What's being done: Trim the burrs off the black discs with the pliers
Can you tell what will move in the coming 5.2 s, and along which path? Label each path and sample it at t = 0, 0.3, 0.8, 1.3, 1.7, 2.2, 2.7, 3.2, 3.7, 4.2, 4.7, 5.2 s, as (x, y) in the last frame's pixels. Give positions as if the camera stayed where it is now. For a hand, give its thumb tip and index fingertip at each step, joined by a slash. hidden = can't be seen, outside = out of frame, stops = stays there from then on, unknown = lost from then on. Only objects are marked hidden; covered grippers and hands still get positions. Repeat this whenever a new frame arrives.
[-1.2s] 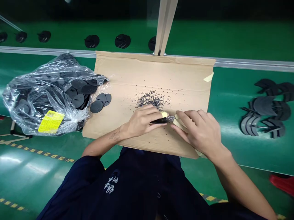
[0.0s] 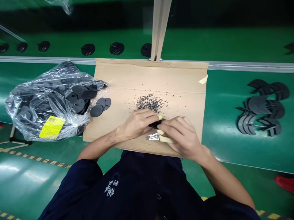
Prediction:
cream-handled cutting pliers: (160, 137) (174, 124) (174, 124) (172, 126) (170, 128) (173, 123) (183, 128) (184, 124) stops
black ribbed disc assembly: (156, 123) (154, 124) (156, 126) (157, 129) (156, 129) (159, 128) (187, 67) (172, 48) stops
small flat black disc: (101, 103) (101, 103) (101, 103) (101, 103) (101, 103) (101, 103) (101, 103) (101, 103) (101, 103) (104, 101) (106, 100) (142, 114)
black curved plastic piece: hidden hidden hidden hidden hidden hidden hidden hidden hidden (240, 91) (178, 112) (153, 120)
left hand: (157, 121)/(158, 120) (157, 126)/(159, 118) (156, 125)/(160, 119) (157, 126)/(161, 121) (156, 131)/(159, 123) (159, 127)/(160, 122) (195, 63)/(189, 62) (186, 67)/(189, 62) (97, 114)/(100, 111) (105, 107)/(106, 97) (114, 97)/(112, 99) (142, 110)/(148, 107)
right hand: (164, 129)/(159, 126) (174, 122)/(172, 117) (172, 121)/(170, 117) (171, 123)/(167, 117) (169, 124)/(168, 121) (175, 119)/(172, 119) (181, 127)/(182, 119) (250, 86)/(241, 81) unknown

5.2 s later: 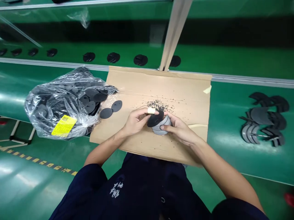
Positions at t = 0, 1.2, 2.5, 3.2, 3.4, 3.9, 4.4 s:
cream-handled cutting pliers: (192, 128) (192, 128) (192, 128) (191, 128) (187, 133) (182, 136) (181, 129)
small flat black disc: (155, 118) (166, 127) (167, 127) (163, 125) (165, 127) (166, 130) (162, 128)
black curved plastic piece: (161, 125) (171, 129) (170, 129) (164, 128) (165, 130) (165, 133) (162, 131)
left hand: (153, 114)/(157, 113) (170, 133)/(175, 120) (169, 131)/(175, 124) (168, 131)/(168, 124) (169, 132)/(171, 126) (168, 137)/(169, 129) (167, 133)/(170, 126)
right hand: (158, 126)/(158, 117) (169, 128)/(168, 128) (170, 135)/(170, 124) (193, 132)/(189, 121) (186, 136)/(183, 129) (179, 140)/(176, 129) (178, 132)/(177, 125)

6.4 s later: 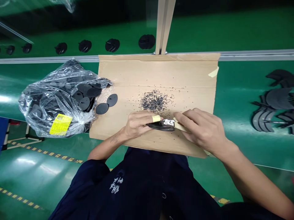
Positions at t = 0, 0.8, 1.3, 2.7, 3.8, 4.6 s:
cream-handled cutting pliers: (175, 124) (196, 116) (219, 130) (186, 123) stops
small flat black disc: (160, 125) (161, 106) (204, 32) (151, 41) stops
small flat black disc: (112, 100) (112, 100) hidden (109, 91) (161, 116) (165, 118)
black curved plastic piece: (162, 127) (162, 108) (205, 34) (151, 42) stops
black curved plastic piece: hidden hidden hidden hidden (164, 127) (167, 120)
left hand: (160, 126)/(164, 119) (161, 108)/(162, 108) (203, 41)/(203, 31) (111, 97)/(113, 93) (153, 121)/(156, 123) (156, 123)/(162, 106)
right hand: (178, 120)/(173, 115) (185, 121)/(188, 111) (193, 133)/(194, 120) unknown

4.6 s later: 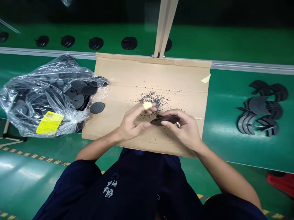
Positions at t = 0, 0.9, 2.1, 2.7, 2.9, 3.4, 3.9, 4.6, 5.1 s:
cream-handled cutting pliers: (181, 123) (181, 123) (182, 121) (175, 124) (174, 125) (174, 121) (175, 110) (175, 120) (175, 121)
small flat black disc: (164, 119) (166, 126) (152, 117) (154, 121) (155, 122) (154, 123) (158, 110) (157, 118) (158, 119)
black curved plastic piece: (164, 121) (168, 129) (154, 120) (155, 123) (155, 124) (155, 124) (158, 111) (159, 120) (159, 121)
left hand: (154, 124)/(160, 107) (167, 127)/(173, 123) (159, 121)/(159, 113) (160, 127)/(163, 117) (161, 127)/(163, 118) (160, 125)/(164, 119) (160, 111)/(156, 106) (155, 120)/(160, 114) (157, 122)/(163, 114)
right hand: (160, 121)/(160, 115) (167, 124)/(164, 123) (186, 126)/(181, 115) (173, 129)/(173, 118) (171, 129)/(174, 118) (171, 123)/(175, 114) (164, 113)/(167, 108) (173, 124)/(173, 113) (172, 125)/(174, 111)

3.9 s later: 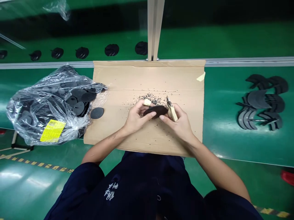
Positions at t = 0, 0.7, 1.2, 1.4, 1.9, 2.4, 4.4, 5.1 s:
cream-handled cutting pliers: (171, 109) (171, 120) (172, 120) (171, 121) (170, 123) (179, 120) (182, 121) (182, 121)
small flat black disc: (155, 111) (156, 119) (156, 120) (157, 122) (157, 126) (155, 126) (146, 47) (146, 47)
black curved plastic piece: (156, 112) (158, 121) (158, 122) (158, 124) (158, 128) (156, 128) (146, 47) (146, 47)
black curved plastic piece: hidden hidden hidden hidden hidden hidden outside (244, 79)
left hand: (157, 112)/(153, 107) (152, 121)/(156, 115) (153, 122)/(159, 115) (154, 123)/(159, 116) (153, 124)/(159, 117) (154, 127)/(158, 120) (112, 113)/(113, 113) (100, 109)/(100, 110)
right hand: (161, 114)/(164, 109) (170, 123)/(169, 113) (169, 124)/(170, 111) (169, 125)/(170, 110) (167, 128)/(170, 114) (172, 122)/(176, 113) outside unknown

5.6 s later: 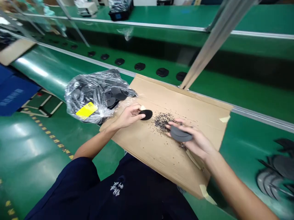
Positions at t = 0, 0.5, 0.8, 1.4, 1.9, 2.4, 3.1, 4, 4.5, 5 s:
cream-handled cutting pliers: (190, 153) (190, 153) (190, 153) (190, 153) (190, 153) (190, 153) (190, 153) (187, 152) (189, 150) (184, 151)
small flat black disc: (146, 114) (169, 130) (169, 131) (170, 132) (169, 139) (170, 143) (165, 142) (155, 134) (161, 141) (161, 144)
black curved plastic piece: (181, 133) (171, 133) (171, 133) (174, 135) (175, 141) (175, 144) (172, 143) (162, 136) (168, 141) (168, 144)
left hand: (145, 114)/(143, 113) (167, 127)/(171, 121) (166, 128)/(170, 122) (170, 131)/(173, 122) (172, 141)/(178, 133) (175, 146)/(182, 138) (173, 146)/(181, 139) (164, 138)/(166, 133) (171, 146)/(175, 139) (171, 149)/(175, 142)
right hand: (178, 123)/(172, 120) (165, 135)/(165, 124) (166, 130)/(166, 125) (170, 132)/(173, 131) (174, 140)/(173, 136) (174, 142)/(173, 139) (172, 148)/(174, 140) (184, 158)/(191, 142) (190, 154)/(186, 141) (182, 153)/(184, 145)

